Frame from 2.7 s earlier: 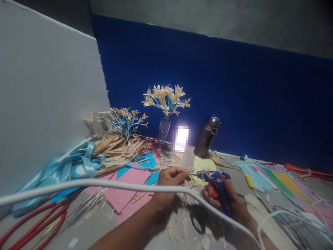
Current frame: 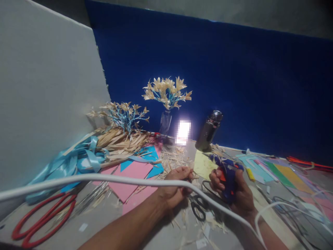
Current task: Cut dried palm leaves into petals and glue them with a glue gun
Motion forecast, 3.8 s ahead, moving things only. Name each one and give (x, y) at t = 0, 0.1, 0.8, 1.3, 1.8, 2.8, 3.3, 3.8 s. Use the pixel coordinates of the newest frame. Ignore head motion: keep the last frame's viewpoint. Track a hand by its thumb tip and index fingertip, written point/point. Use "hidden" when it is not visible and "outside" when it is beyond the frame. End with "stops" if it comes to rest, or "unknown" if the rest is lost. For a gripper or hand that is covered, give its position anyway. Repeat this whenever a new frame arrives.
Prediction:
blue glue gun: (228, 176) (228, 176) (225, 174) (215, 192) (211, 194) stops
small dried palm leaf flower piece: (194, 174) (195, 174) (196, 176) (193, 178) (191, 175) (175, 173) (171, 162) (189, 174)
small dried palm leaf petal: hidden hidden hidden hidden hidden (180, 148) (188, 146) (195, 172)
left hand: (194, 169)/(190, 175) (195, 171)/(190, 176) (195, 173)/(191, 179) (193, 172)/(188, 175) (190, 171)/(186, 175) (176, 172)/(171, 178) (170, 159)/(166, 160) (189, 169)/(183, 170)
right hand: (235, 170)/(219, 176) (228, 171)/(218, 173) (222, 185)/(223, 179) (222, 205)/(219, 192) unknown

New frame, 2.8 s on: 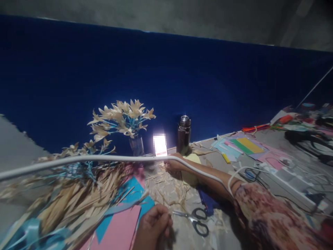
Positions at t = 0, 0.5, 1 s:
small dried palm leaf flower piece: (169, 209) (160, 199) (182, 208)
small dried palm leaf petal: (164, 165) (170, 167) (187, 204)
left hand: (168, 211)/(166, 216) (157, 198)/(153, 199) (181, 206)/(175, 205)
right hand: (163, 167)/(163, 162) (168, 166)/(171, 169) (191, 201)/(190, 203)

